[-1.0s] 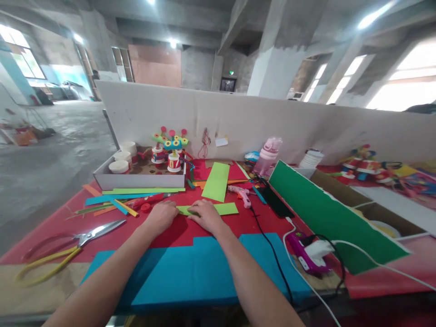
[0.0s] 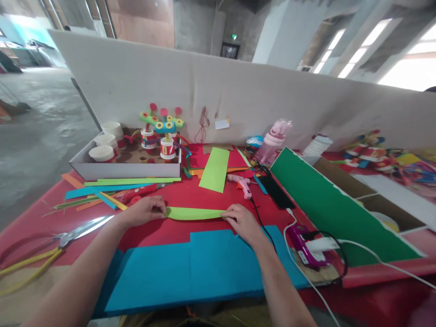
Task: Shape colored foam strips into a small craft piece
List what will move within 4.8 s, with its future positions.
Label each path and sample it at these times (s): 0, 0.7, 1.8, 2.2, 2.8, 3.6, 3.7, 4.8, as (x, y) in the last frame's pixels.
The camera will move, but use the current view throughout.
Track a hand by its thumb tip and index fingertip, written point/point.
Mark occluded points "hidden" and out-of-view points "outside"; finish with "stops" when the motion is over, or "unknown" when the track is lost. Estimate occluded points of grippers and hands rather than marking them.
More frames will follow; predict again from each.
left hand: (168, 216)/(165, 217) (166, 209)/(161, 213) (168, 206)/(163, 209) (170, 212)/(161, 216) (169, 210)/(161, 216) (167, 208)/(165, 213) (166, 208)/(164, 212) (165, 219)/(159, 222)
right hand: (223, 217)/(220, 217) (221, 211)/(222, 215) (223, 208)/(226, 212) (228, 208)/(229, 212) (193, 214)/(196, 215) stops

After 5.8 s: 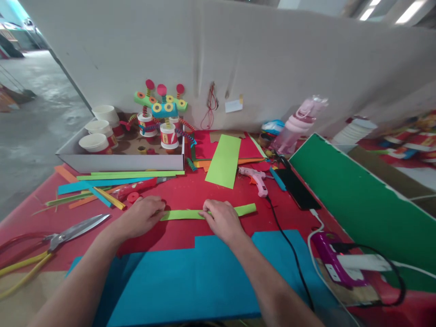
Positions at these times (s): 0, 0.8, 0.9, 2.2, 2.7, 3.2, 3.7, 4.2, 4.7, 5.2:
left hand: (166, 210)/(162, 217) (168, 210)/(158, 217) (168, 210)/(158, 217) (194, 225)/(195, 222) (194, 224)/(196, 220) (198, 222)/(200, 217) (202, 224)/(211, 217) (202, 225)/(217, 213) (201, 225)/(216, 214) (202, 224)/(213, 215)
right hand: (201, 211)/(206, 214) (200, 210)/(207, 212) (200, 210)/(207, 212) (201, 209)/(207, 210) (203, 213)/(205, 213) (204, 209)/(209, 208) (235, 211)/(239, 214) (238, 207)/(242, 213) (238, 209)/(243, 213) (260, 201)/(260, 202)

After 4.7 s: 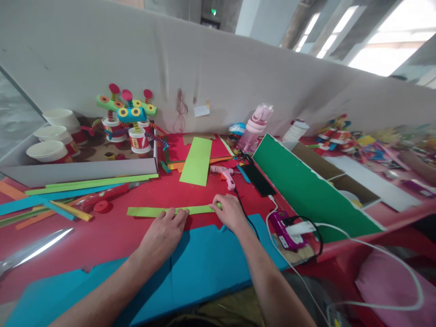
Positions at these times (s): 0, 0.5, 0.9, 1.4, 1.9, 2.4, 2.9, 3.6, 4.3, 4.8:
left hand: (176, 223)/(190, 211) (177, 222)/(188, 212) (178, 225)/(185, 216) (175, 224)/(186, 213) (171, 232)/(180, 222) (120, 216)/(125, 207) (132, 214)/(125, 226) (146, 240)/(141, 215) (148, 250)/(141, 218) (186, 245)/(181, 211)
right hand: (210, 204)/(215, 207) (227, 193)/(227, 195) (185, 244)/(188, 213) (212, 224)/(217, 202) (160, 215)/(150, 201) (146, 242)/(147, 210) (145, 245)/(143, 212) (150, 245)/(151, 209) (166, 234)/(163, 207) (171, 228)/(163, 210)

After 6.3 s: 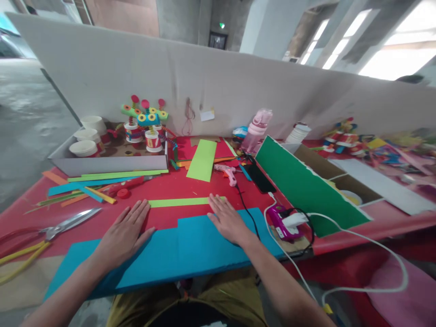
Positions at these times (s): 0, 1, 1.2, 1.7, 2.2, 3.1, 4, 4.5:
narrow lime-green strip: (187, 202) hidden hidden (193, 196) (193, 197) (193, 198) (195, 198) (199, 199)
red utility knife: (128, 184) (128, 184) (131, 181) (128, 180) (131, 188) (131, 209) (115, 210) (125, 210)
left hand: (154, 231)/(153, 204) (133, 186)/(134, 181) (127, 186)/(133, 181) (122, 184)/(127, 179) (123, 188)/(131, 184) (125, 212)/(135, 206) (109, 214)/(115, 209) (121, 211)/(129, 202)

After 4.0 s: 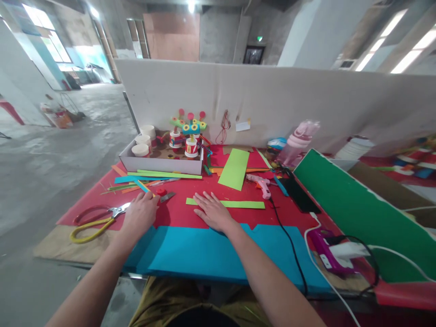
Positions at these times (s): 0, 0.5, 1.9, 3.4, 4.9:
red utility knife: (155, 203) (162, 204) (166, 208) (165, 195) (169, 197)
left hand: (154, 204)/(157, 201) (162, 204)/(168, 197) unknown

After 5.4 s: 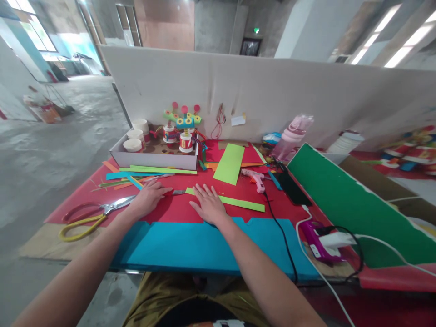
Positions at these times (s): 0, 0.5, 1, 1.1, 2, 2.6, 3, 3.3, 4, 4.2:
red utility knife: (166, 193) (168, 194) (166, 194) (167, 195) (171, 196) (175, 197) (175, 198) (174, 199) (178, 200) (180, 200)
left hand: (163, 193)/(173, 189) (168, 196)/(177, 190) (166, 196)/(175, 189) (167, 196)/(175, 190) (175, 198)/(183, 192) (180, 200)/(188, 194) (181, 200)/(190, 195) (179, 200)/(187, 194) (184, 203)/(192, 197) (185, 203)/(193, 197)

